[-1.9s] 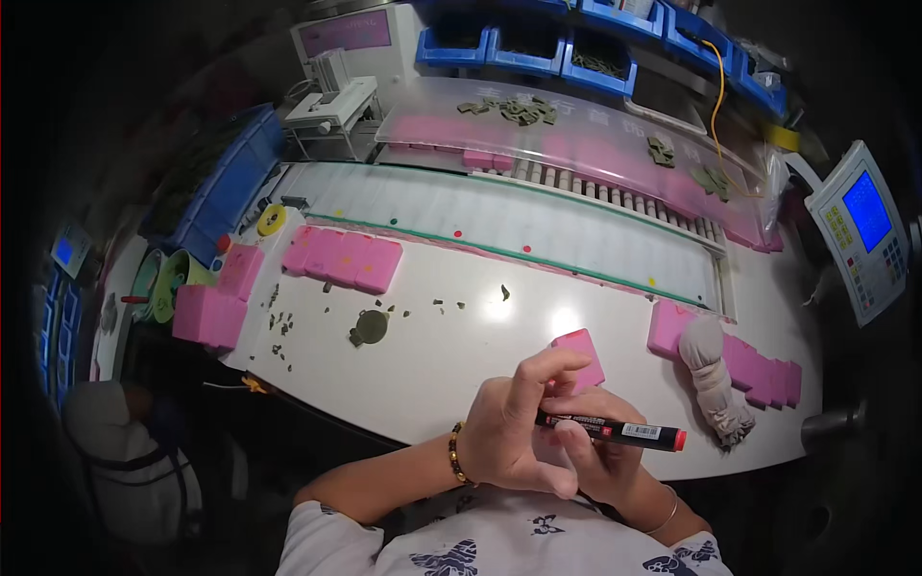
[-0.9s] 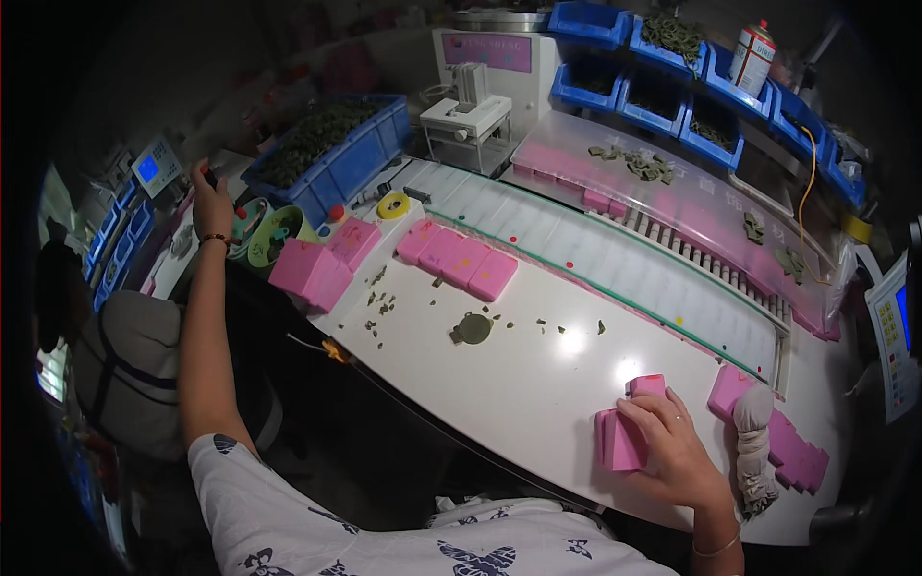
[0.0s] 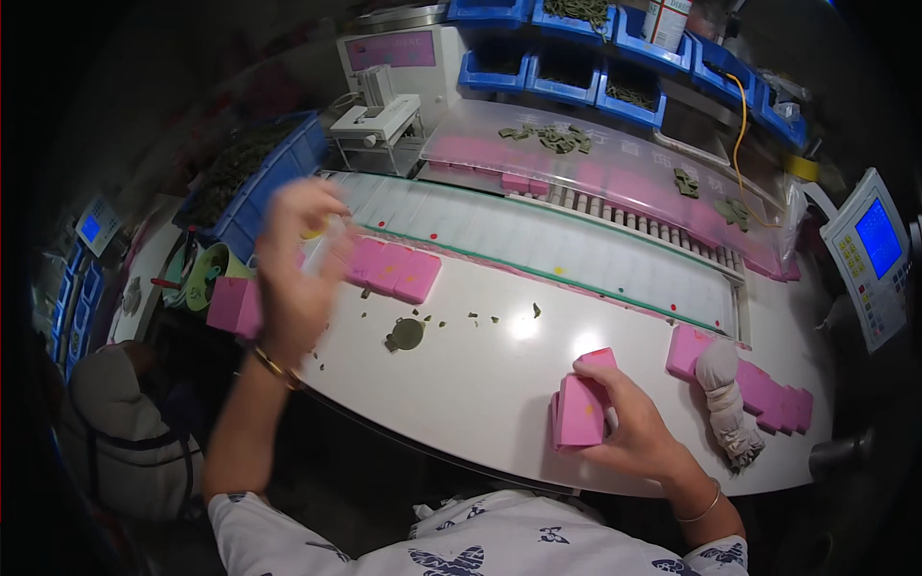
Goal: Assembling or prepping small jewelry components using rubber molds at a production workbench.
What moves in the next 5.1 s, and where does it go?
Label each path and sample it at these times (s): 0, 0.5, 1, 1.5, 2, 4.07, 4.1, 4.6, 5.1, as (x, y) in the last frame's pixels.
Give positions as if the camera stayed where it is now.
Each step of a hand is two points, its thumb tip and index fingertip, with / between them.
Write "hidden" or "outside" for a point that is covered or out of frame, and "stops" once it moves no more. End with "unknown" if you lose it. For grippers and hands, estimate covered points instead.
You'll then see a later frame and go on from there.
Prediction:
pink rubber mold: (582, 410) (672, 371) (452, 205) (422, 148) (422, 148) (422, 148) (422, 148) (422, 148) hidden
pink rubber mold with blue dot: (598, 364) (598, 364) (598, 364) (587, 379) (597, 384) (444, 204) stops
pink rubber mold: hidden (603, 430) (603, 430) (627, 432) (631, 416) (426, 186) stops
pink rubber mold: hidden hidden hidden hidden hidden (589, 383) (595, 379) (518, 246) (500, 215)
left hand: (353, 229)/(338, 209) (612, 406)/(606, 368) (443, 222)/(430, 205) (568, 463)/(570, 422) (560, 445)/(558, 410) (548, 307)/(525, 279) (579, 350)/(556, 318) (521, 267)/(500, 246) (508, 256)/(478, 225)
right hand: (572, 448)/(581, 373) (604, 401)/(634, 333) (671, 410)/(699, 348) (592, 403)/(586, 354) (600, 411)/(605, 361) (583, 423)/(603, 378) (591, 413)/(614, 371) (613, 407)/(635, 381) (595, 460)/(594, 449)

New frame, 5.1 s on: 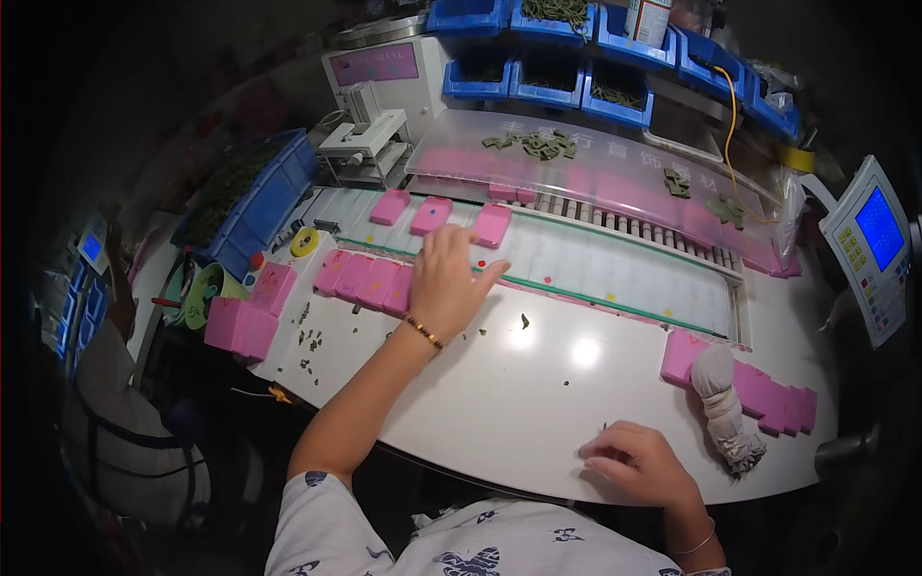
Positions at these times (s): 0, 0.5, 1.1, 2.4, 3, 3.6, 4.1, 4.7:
pink rubber mold with yellow mark: (403, 291) (464, 316) (623, 432) (619, 375) (588, 406) (561, 443) (612, 272) (630, 141)
green wax ring: hidden hidden hidden (587, 365) (591, 375) (594, 384) (602, 373) hidden
left hand: (499, 267)/(468, 237) (465, 336)/(450, 317) (601, 421)/(604, 439) (589, 374)/(584, 312) (581, 354)/(582, 371) (587, 399)/(592, 409) (587, 371)/(595, 362) (643, 105)/(639, 110)
right hand: (590, 470)/(589, 459) (576, 427)/(582, 382) (567, 450)/(612, 374) (618, 409)/(646, 349) (589, 398)/(598, 375) (599, 417)/(605, 410) (613, 381)/(612, 387) (671, 396)/(671, 381)

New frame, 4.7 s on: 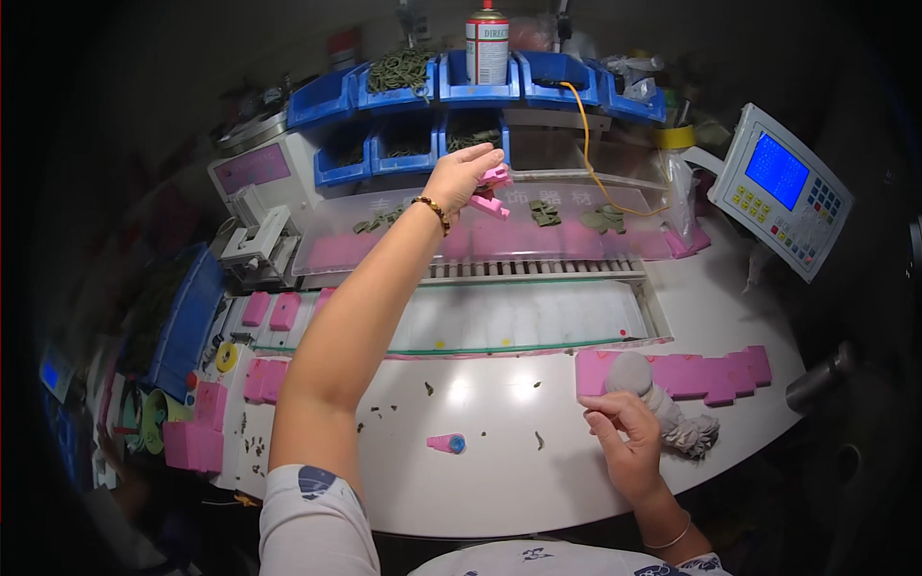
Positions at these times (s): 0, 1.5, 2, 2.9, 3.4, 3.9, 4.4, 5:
pink rubber mold with yellow mark: (491, 190) (490, 443) (412, 412) (466, 428) (485, 428) (507, 422) (518, 446) (522, 429)
small pink and blue mold insert: (447, 444) hidden (445, 440) (616, 396) (567, 395) (528, 439) (526, 452) hidden
white cloth powder pouch: (655, 406) (554, 474) (600, 443) stops
left hand: (502, 148)/(503, 152) (471, 405)/(485, 403) (383, 389)/(395, 386) (475, 457)/(461, 407) (499, 459)/(477, 405) (519, 452)/(507, 409) (515, 476)/(520, 443) (522, 456)/(495, 411)
right hand: (593, 415)/(588, 402) (540, 480)/(506, 450) (479, 484)/(459, 442) (603, 408)/(592, 396) (572, 408)/(568, 395) (541, 445)/(532, 434) (531, 469)/(523, 454) (536, 415)/(529, 423)

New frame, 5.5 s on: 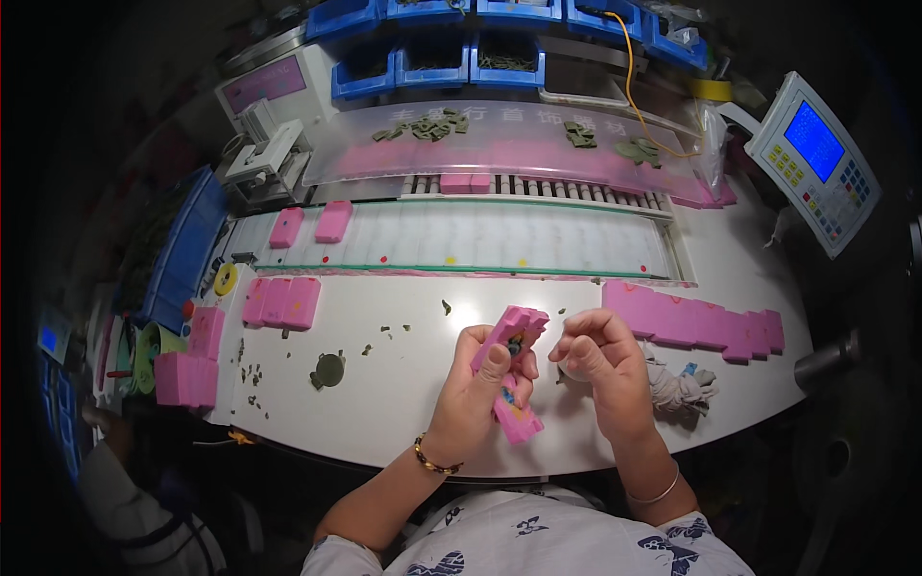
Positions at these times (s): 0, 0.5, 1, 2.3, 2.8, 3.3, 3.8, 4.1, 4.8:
pink rubber mold with yellow mark: (513, 370) (542, 397) (543, 377) (438, 296) (432, 350) (431, 350) (430, 350) stops
left hand: (499, 350)/(512, 342) (523, 377)/(539, 366) (508, 364)/(530, 365) (448, 328)/(431, 294) (438, 373)/(423, 339) unknown
right hand: (559, 350)/(562, 327) (568, 379)/(566, 369) (560, 375)/(544, 361) (596, 360)/(592, 359) (634, 223)/(659, 196) (608, 190)/(641, 184) (565, 207)/(585, 158) (604, 227)/(619, 182) (681, 221)/(687, 207)

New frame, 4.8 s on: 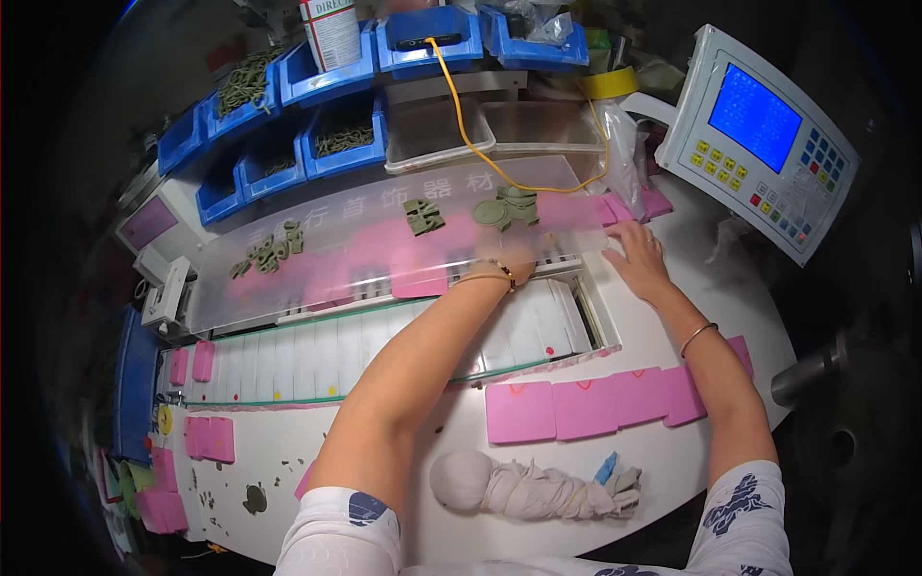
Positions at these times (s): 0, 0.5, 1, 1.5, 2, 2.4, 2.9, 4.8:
pink rubber mold: (222, 439) (222, 439) (222, 439) (222, 439) (223, 433) (259, 466) outside (381, 548)
row of pink rubber molds: (598, 213) (588, 218) (672, 309) (677, 339) (659, 402) stops
left hand: (550, 244)/(529, 221) (568, 242)/(554, 215) (670, 334)/(652, 300) (643, 360)/(634, 322) (239, 436)/(219, 428) (290, 472)/(259, 457) (424, 565)/(455, 571) (376, 482)/(390, 500)
right hand: (606, 253)/(611, 234) (653, 198)/(658, 188) (733, 276)/(736, 269) (740, 319)/(746, 305) (622, 384)/(624, 343) (394, 546)/(384, 470) outside/(402, 520) (401, 530)/(381, 518)

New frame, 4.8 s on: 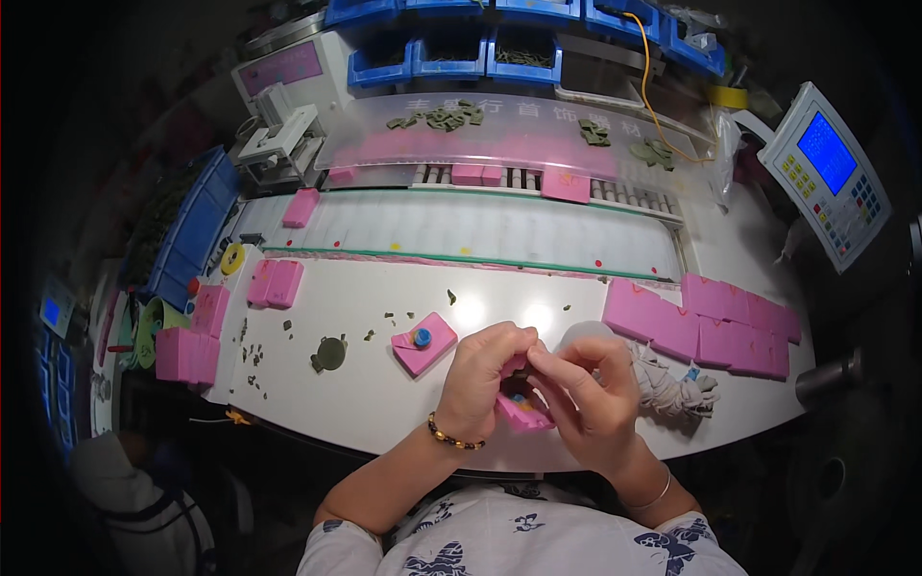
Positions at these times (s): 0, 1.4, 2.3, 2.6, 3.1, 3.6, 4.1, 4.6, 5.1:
pink rubber mold: (524, 395) (511, 377) (596, 269) (570, 342) (500, 339) (503, 362) (501, 334) (444, 343) (363, 295)
white cloth powder pouch: (645, 377) (645, 377) (645, 377) (645, 377) (645, 377) (695, 319) (571, 376) (574, 391) (602, 355)
left hand: (520, 331)/(526, 355) (513, 356)/(521, 345) (620, 224)/(624, 235) (565, 296)/(589, 302) (469, 255)/(546, 303) (495, 291)/(547, 327) (487, 298)/(524, 303) (395, 282)/(464, 273) (341, 273)/(351, 249)
right hand: (541, 381)/(543, 354) (560, 350)/(558, 344) (608, 353)/(625, 320) (568, 374)/(555, 347) (571, 421)/(556, 395) (675, 360)/(696, 302) (572, 408)/(530, 377) (582, 418)/(532, 385) (434, 369)/(420, 327)

